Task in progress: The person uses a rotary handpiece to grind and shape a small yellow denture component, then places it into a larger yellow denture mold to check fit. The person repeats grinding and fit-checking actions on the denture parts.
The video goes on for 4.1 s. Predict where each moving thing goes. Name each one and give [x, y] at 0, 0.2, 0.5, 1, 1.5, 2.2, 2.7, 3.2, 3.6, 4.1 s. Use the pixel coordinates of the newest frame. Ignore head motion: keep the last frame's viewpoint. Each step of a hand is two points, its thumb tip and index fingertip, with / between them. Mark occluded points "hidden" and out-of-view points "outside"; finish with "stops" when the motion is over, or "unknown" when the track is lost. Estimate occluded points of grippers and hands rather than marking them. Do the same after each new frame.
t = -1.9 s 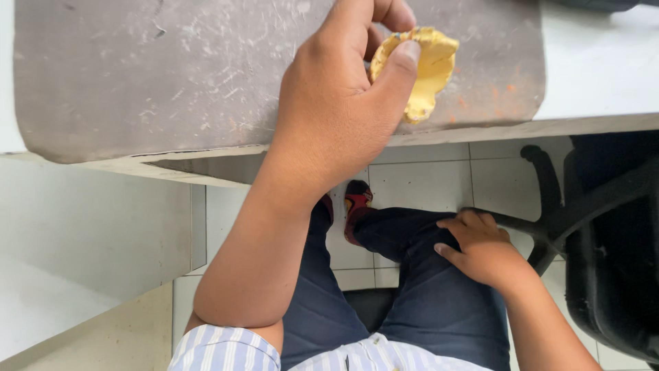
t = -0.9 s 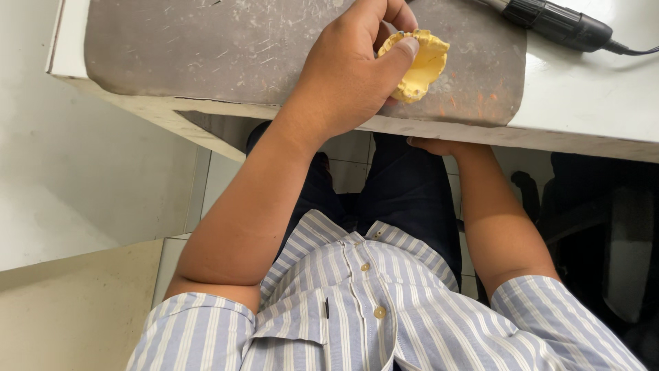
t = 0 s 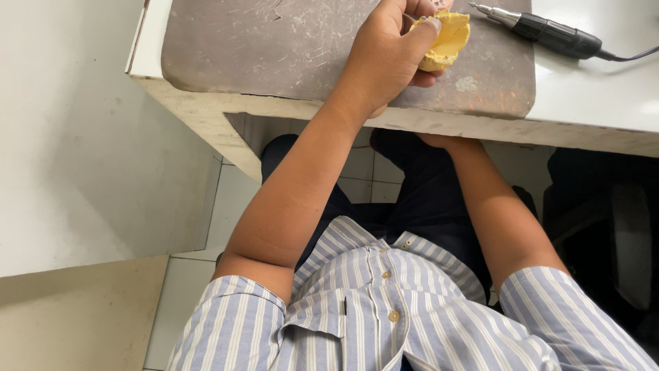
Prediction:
yellow dental arch model: [444, 40] [451, 36] [476, 40] [464, 53] [447, 50] [439, 46] outside outside [461, 9] [461, 8]
left hand: [434, 19]/[435, 17] [439, 20]/[441, 17] [467, 19]/[468, 15] [458, 33]/[458, 29] [440, 27]/[439, 25] [435, 24]/[433, 15] outside outside outside outside
right hand: [388, 108]/[396, 85] [346, 92]/[355, 74] [328, 103]/[338, 90] [351, 120]/[360, 111] [354, 125]/[360, 120] [361, 155]/[368, 155] [531, 55]/[532, 32] outside outside outside

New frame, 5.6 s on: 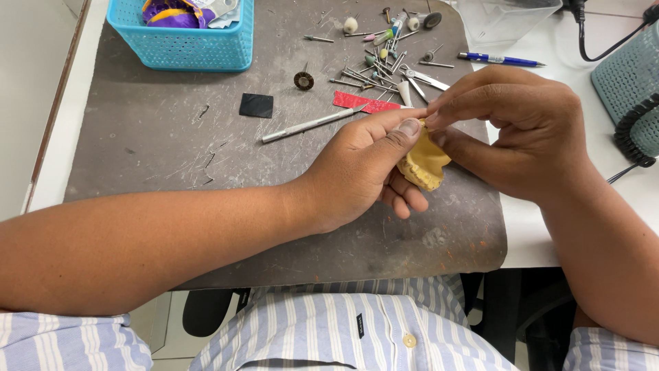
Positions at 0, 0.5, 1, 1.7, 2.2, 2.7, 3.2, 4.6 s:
yellow dental arch model: [424, 158] [420, 160] [419, 155] [406, 156] [391, 163] [423, 176] [432, 186] [432, 194]
small yellowish denture tooth: hidden hidden hidden hidden hidden [435, 183] [432, 179] [440, 202]
left hand: [412, 122]/[442, 122] [408, 121]/[438, 132] [408, 122]/[437, 128] [390, 130]/[412, 125] [406, 148]/[409, 143] [430, 201]/[440, 156] [430, 197]/[450, 165] [434, 217]/[453, 169]
right hand: [439, 138]/[442, 122] [425, 135]/[432, 117] [431, 130]/[438, 113] [422, 138]/[422, 118] [401, 156]/[403, 137] [422, 195]/[448, 154] [431, 182]/[459, 150] [434, 210]/[462, 170]

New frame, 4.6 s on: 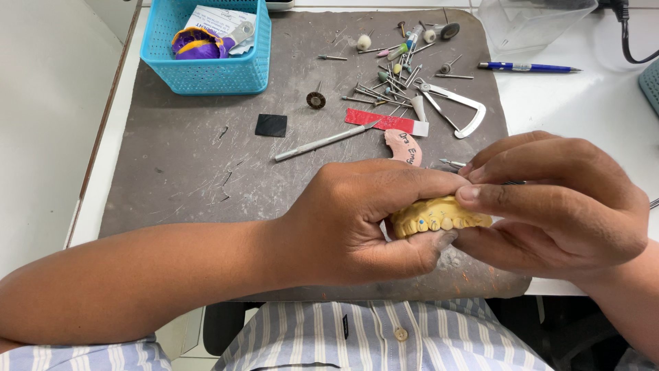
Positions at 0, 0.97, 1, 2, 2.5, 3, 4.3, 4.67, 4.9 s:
yellow dental arch model: [439, 215] [439, 215] [439, 215] [438, 217] [440, 212] [439, 210] [439, 219] [444, 202] [455, 200]
small yellowish denture tooth: [447, 224] [444, 207] [444, 208] [453, 227] [445, 220] [434, 198] [445, 194] [450, 196] [466, 192]
left hand: [439, 239]/[459, 190] [448, 240]/[463, 198] [448, 240]/[463, 198] [441, 244]/[463, 188] [447, 242]/[457, 190] [447, 231]/[464, 186] [417, 194]/[457, 183] [427, 214]/[454, 170] [453, 239]/[446, 151]
right hand: [442, 231]/[469, 191] [435, 223]/[465, 179] [435, 224]/[465, 179] [442, 223]/[472, 189] [437, 226]/[467, 185] [436, 206]/[465, 164] [442, 199]/[466, 161] [449, 198]/[469, 158] [449, 196]/[467, 143]

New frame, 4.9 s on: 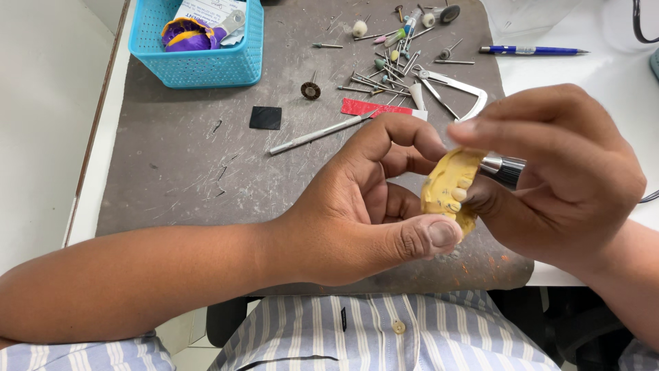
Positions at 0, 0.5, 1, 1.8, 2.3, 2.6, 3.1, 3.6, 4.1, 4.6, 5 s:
yellow dental arch model: [453, 192] [412, 188] [407, 193] [409, 194] [431, 181] [419, 208] [410, 230] [411, 233] [412, 223] [414, 228] [413, 229]
small yellowish denture tooth: [464, 183] hidden hidden hidden hidden hidden hidden hidden [415, 185] [416, 188] [416, 190]
left hand: [449, 232]/[444, 141] [451, 243]/[416, 184] [450, 243]/[409, 190] [447, 249]/[404, 178] [418, 196]/[450, 107] [402, 190]/[463, 131] [385, 193]/[474, 148] [398, 186]/[470, 162] [392, 170]/[458, 166] [389, 168]/[453, 168] [395, 166]/[455, 169]
right hand: [447, 188]/[465, 132] [459, 212]/[458, 174] [438, 213]/[451, 176] [440, 215]/[453, 179] [428, 254]/[447, 185] [436, 271]/[450, 226] [443, 227]/[461, 190] [439, 222]/[464, 180] [439, 204]/[442, 185] [441, 206]/[443, 187] [439, 210]/[444, 189]

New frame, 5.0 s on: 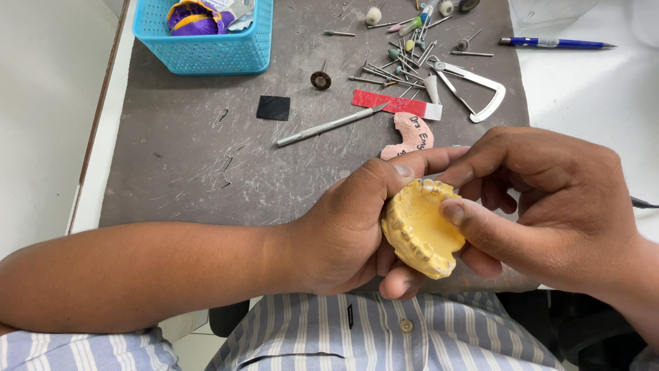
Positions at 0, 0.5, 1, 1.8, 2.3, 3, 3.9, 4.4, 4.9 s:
yellow dental arch model: [423, 228] [426, 241] [441, 212] [441, 202] [421, 174] [435, 204] stops
small yellowish denture tooth: [428, 188] hidden hidden [462, 213] [437, 167] [438, 137] [418, 180] [426, 158] [435, 166]
black rotary handpiece: [539, 175] [539, 175] [539, 175] [539, 175] [539, 175] [539, 175] [539, 175] [524, 166] [524, 89]
left hand: [408, 162]/[470, 167] [419, 180]/[479, 156] [442, 244]/[471, 135] [462, 263]/[438, 185] [439, 215]/[423, 156] [412, 246]/[419, 207] [407, 187]/[412, 160] [418, 175]/[416, 151] [432, 183]/[430, 162]
right hand: [452, 209]/[456, 187] [453, 224]/[468, 195] [456, 211]/[469, 177] [489, 209]/[476, 177] [449, 173]/[448, 163] [445, 152]/[451, 132] [434, 208]/[440, 193] [498, 177]/[508, 134] [526, 111]/[507, 112]

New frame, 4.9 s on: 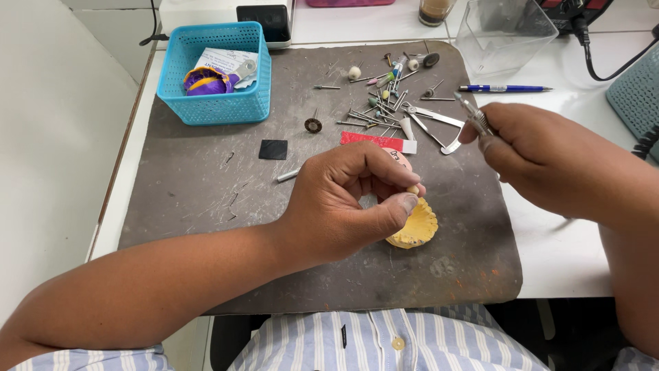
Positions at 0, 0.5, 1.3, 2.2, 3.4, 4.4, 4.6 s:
small yellowish denture tooth: [413, 191] [418, 210] [427, 231] [438, 252] [439, 260] stops
black rotary handpiece: [482, 126] [480, 192] [465, 215] [458, 231] stops
left hand: [411, 205]/[408, 188] [419, 227]/[404, 218] [419, 240]/[407, 232] [429, 261]/[419, 251] [427, 268]/[422, 259] stops
right hand: [487, 144]/[473, 145] [446, 210]/[468, 201] [428, 242]/[467, 216] [428, 257]/[466, 226] [434, 263]/[463, 229] stops

